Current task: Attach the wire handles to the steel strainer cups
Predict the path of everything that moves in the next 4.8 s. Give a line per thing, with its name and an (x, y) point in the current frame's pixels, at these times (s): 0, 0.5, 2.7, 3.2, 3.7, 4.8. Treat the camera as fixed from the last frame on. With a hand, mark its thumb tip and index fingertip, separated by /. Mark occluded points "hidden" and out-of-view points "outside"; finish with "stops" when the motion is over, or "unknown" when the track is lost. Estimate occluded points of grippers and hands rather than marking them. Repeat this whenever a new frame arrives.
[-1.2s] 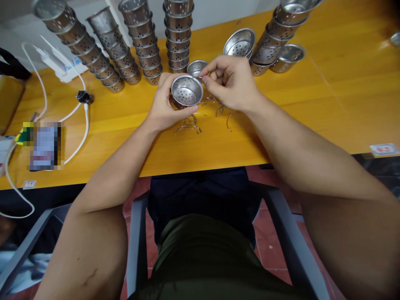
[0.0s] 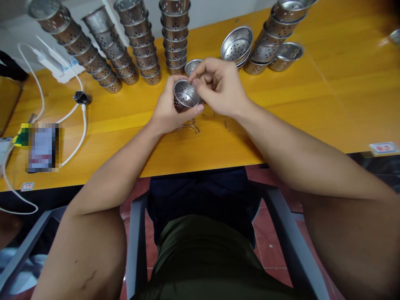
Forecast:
perforated steel strainer cup: (186, 95) (182, 95) (302, 34) (301, 41) hidden (299, 44)
perforated steel strainer cup: (193, 67) (193, 67) (193, 67) (193, 67) (193, 67) (175, 79)
curved wire handle: (189, 87) (185, 101) hidden hidden hidden hidden
left hand: (201, 110)/(187, 82) (196, 113)/(185, 82) (187, 103)/(180, 73) (186, 103)/(180, 73) (187, 100)/(181, 75) (185, 98)/(174, 62)
right hand: (176, 86)/(189, 87) (179, 104)/(194, 93) (282, 59)/(300, 44) (278, 76)/(311, 34) unknown

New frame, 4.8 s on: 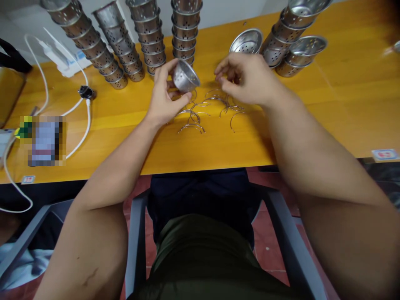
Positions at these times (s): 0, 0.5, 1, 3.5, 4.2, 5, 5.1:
perforated steel strainer cup: (185, 77) (183, 79) (183, 82) (189, 87) (190, 88) (191, 93) (190, 93)
curved wire handle: hidden (213, 97) (216, 80) (217, 83) (207, 84) (195, 94) (194, 96)
left hand: (191, 97)/(182, 60) (192, 92)/(179, 62) (195, 99)/(185, 61) (202, 108)/(196, 71) (199, 109)/(187, 76) (202, 108)/(192, 83) (200, 109)/(193, 87)
right hand: (218, 90)/(217, 80) (217, 103)/(221, 98) (220, 90)/(216, 81) (202, 67)/(200, 60) (195, 83)/(191, 78) (190, 90)/(194, 89) (193, 98)/(195, 93)

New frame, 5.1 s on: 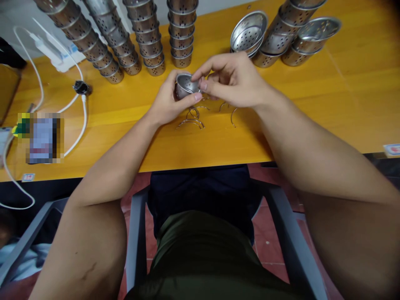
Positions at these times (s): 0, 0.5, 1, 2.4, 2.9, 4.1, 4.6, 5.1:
right hand: (189, 91)/(192, 86) (195, 85)/(193, 88) (194, 100)/(189, 81) (198, 103)/(194, 95) (188, 102)/(198, 90) stops

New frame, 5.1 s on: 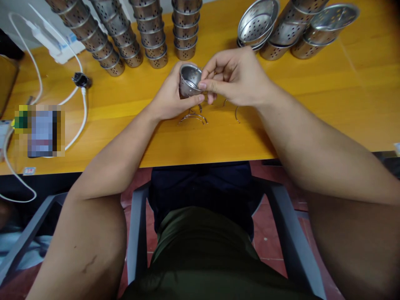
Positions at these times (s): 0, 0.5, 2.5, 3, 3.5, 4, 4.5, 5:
perforated steel strainer cup: (190, 80) (189, 78) hidden hidden outside (251, 1) stops
left hand: (201, 98)/(198, 72) (204, 95)/(194, 68) (200, 88)/(196, 72) (199, 87)/(196, 72) (200, 86)/(196, 73) (204, 98)/(199, 79) (184, 97)/(188, 98) (197, 78)/(194, 81)
right hand: (189, 94)/(200, 85) (192, 87)/(196, 75) unknown

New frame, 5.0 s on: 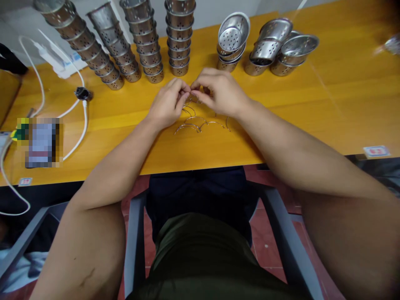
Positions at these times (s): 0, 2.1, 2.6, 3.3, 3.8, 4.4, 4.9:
perforated steel strainer cup: (55, 11) outside (100, 36) (150, 78) (164, 80) (177, 86) (178, 92)
perforated steel strainer cup: (70, 28) (59, 9) hidden hidden hidden (150, 96) (150, 96)
curved wire handle: (190, 93) (206, 73) (208, 70) (209, 73) (209, 70) (201, 68) (200, 75)
left hand: (192, 93)/(189, 94) (84, 17)/outside unknown
right hand: (182, 97)/(191, 96) (201, 86)/(211, 80) (200, 84)/(212, 78) (201, 80)/(214, 77) (197, 78)/(210, 75) (192, 74)/(203, 78) (188, 83)/(194, 76)

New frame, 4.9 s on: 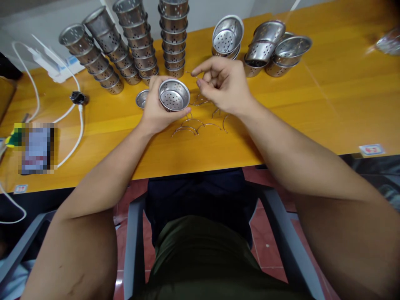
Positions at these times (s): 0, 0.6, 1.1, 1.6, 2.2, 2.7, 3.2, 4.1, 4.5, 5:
perforated steel strainer cup: (174, 96) (181, 95) (182, 96) (184, 96) (179, 97) (179, 96) (175, 94) (245, 78) (247, 73) (247, 73)
perforated steel strainer cup: (143, 100) (143, 100) (143, 100) (143, 100) (143, 100) (143, 100) (143, 100) (148, 98) (147, 91) (163, 94)
curved wire handle: (195, 78) (192, 85) (190, 86) (186, 95) (180, 104) (180, 103) (178, 101) hidden hidden hidden
left hand: (187, 114)/(171, 82) (191, 115)/(178, 82) (192, 115)/(180, 82) (198, 119)/(181, 80) (190, 119)/(180, 85) (190, 110)/(180, 84) (189, 107)/(177, 77) (160, 103)/(143, 76) (160, 107)/(140, 83) (175, 115)/(162, 80)
right hand: (183, 87)/(190, 80) (185, 90)/(187, 93) (182, 89)/(185, 89) (178, 93)/(180, 89) (180, 107)/(189, 103) (177, 110)/(188, 103) (178, 117)/(184, 104) (248, 92)/(249, 84) (220, 108)/(226, 107) unknown

